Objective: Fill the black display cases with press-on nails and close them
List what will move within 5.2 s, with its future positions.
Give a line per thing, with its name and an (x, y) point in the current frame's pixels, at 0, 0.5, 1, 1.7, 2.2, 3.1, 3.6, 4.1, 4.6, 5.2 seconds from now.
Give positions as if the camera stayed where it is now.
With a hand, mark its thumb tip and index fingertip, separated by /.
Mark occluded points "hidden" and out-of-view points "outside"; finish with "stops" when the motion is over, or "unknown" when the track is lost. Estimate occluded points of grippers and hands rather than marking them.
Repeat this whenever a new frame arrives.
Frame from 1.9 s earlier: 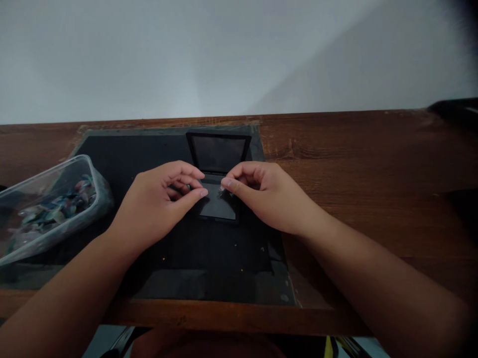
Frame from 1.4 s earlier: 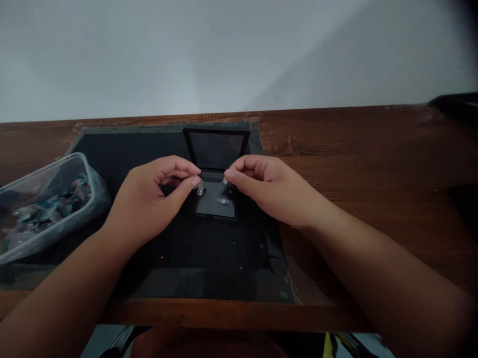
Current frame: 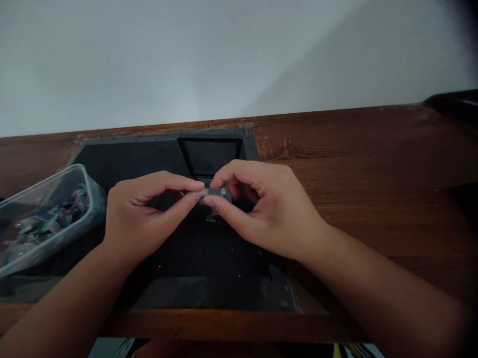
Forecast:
left hand: (198, 188)/(204, 189) (197, 190)/(195, 200) (203, 192)/(211, 197) (211, 194)/(208, 201) (210, 193)/(205, 200) (206, 192)/(196, 196) (212, 200)/(206, 179) (207, 191)/(210, 181) (209, 193)/(203, 183) (210, 200)/(204, 189)
right hand: (209, 199)/(212, 196) (203, 198)/(206, 197) (195, 197)/(203, 187) (192, 206)/(203, 190) (196, 203)/(202, 190) (201, 196)/(198, 190) (199, 197)/(202, 191) (198, 198)/(202, 191) (206, 184)/(209, 182) (229, 192)/(225, 192)

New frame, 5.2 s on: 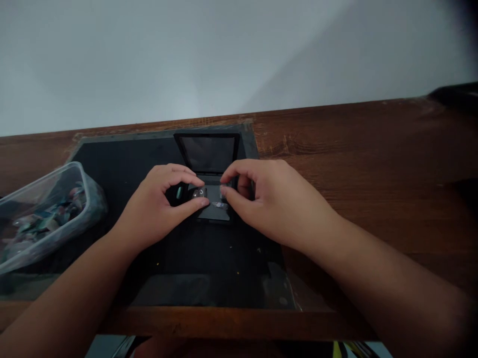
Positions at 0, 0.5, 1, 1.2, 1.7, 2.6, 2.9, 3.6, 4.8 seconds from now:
green press-on nail: (179, 192) (179, 192) (179, 192) (179, 192) (179, 192) (179, 196) (177, 197) (180, 187) (193, 191)
pink and gray press-on nail: hidden (221, 189) (216, 187) (215, 188) (211, 189) stops
blue-gray press-on nail: (217, 204) (217, 204) (217, 204) (217, 204) (217, 204) (221, 195) stops
left hand: (207, 198)/(202, 187) (208, 198)/(202, 183) (199, 198)/(197, 184) (200, 195)/(199, 186) (195, 192)/(190, 173) (180, 200)/(183, 193) (177, 200)/(178, 191) (173, 183)/(178, 187) (187, 186)/(190, 209)
right hand: (226, 190)/(223, 190) (224, 194)/(220, 190) (221, 193)/(213, 187) (220, 193)/(211, 187) (220, 198)/(212, 187) (233, 194)/(222, 194) (230, 183)/(224, 181) (210, 199)/(212, 186) (190, 214)/(182, 189)

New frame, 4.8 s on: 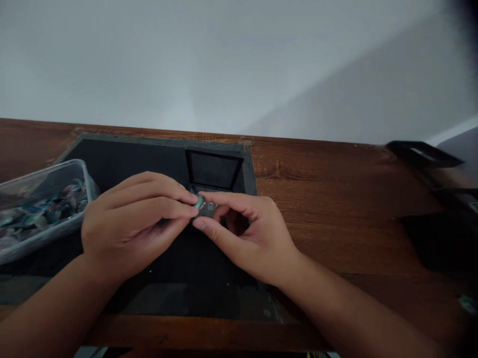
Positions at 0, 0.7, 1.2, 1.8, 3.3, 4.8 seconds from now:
green press-on nail: (199, 203) (201, 211) (203, 207) (205, 202) (193, 192) (191, 197)
left hand: (195, 198)/(196, 220) (197, 204)/(202, 200) (191, 205)/(194, 219) (197, 203)/(197, 207) (193, 192)/(189, 194) (192, 198)/(176, 208)
right hand: (194, 224)/(187, 199) (199, 225)/(193, 213) (199, 221)/(193, 203) (201, 217)/(198, 199) (211, 192)/(214, 172) (224, 183)/(215, 212)

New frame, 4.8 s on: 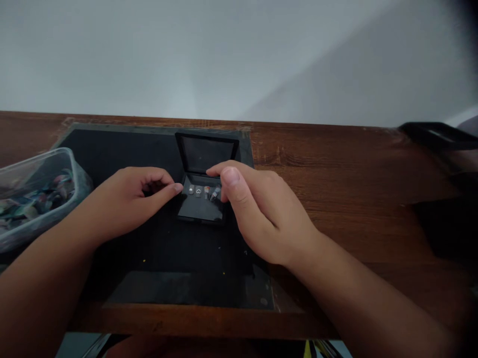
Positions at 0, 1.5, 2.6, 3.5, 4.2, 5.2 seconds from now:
left hand: (185, 186)/(170, 198) (181, 189)/(182, 191) (179, 189)/(177, 195) (181, 182)/(191, 191) (198, 194)/(199, 188) (189, 194)/(192, 183)
right hand: (213, 165)/(208, 199) (209, 173)/(216, 208) (201, 178)/(242, 216) (214, 199)/(211, 188) (210, 202)/(204, 198) (219, 188)/(206, 179)

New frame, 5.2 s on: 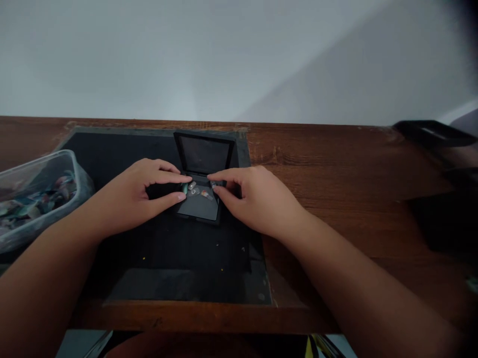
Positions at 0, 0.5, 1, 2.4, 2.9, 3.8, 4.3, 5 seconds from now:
left hand: (187, 193)/(191, 183) (192, 195)/(195, 178) (189, 192)/(191, 175) (202, 196)/(193, 175) (191, 197)/(194, 181) (195, 194)/(196, 185) stops
right hand: (217, 188)/(205, 178) (218, 189)/(206, 181) (218, 189)/(203, 187) (215, 195)/(212, 193) (216, 203)/(212, 188) (216, 209)/(208, 201) (208, 211)/(202, 196) (206, 202)/(202, 196)

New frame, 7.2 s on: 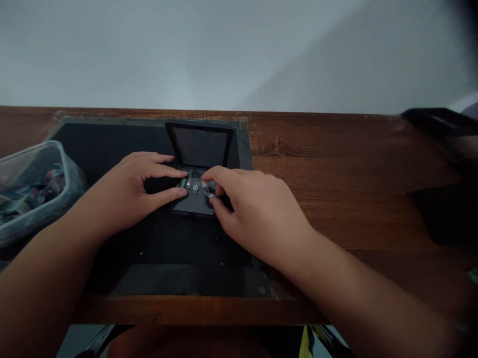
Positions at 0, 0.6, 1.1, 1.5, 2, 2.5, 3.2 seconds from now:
right hand: (222, 197)/(206, 188) (221, 189)/(197, 187) (211, 197)/(204, 183) (220, 193)/(208, 180) (221, 198)/(202, 187) (221, 197)/(191, 185) (213, 204)/(195, 189)

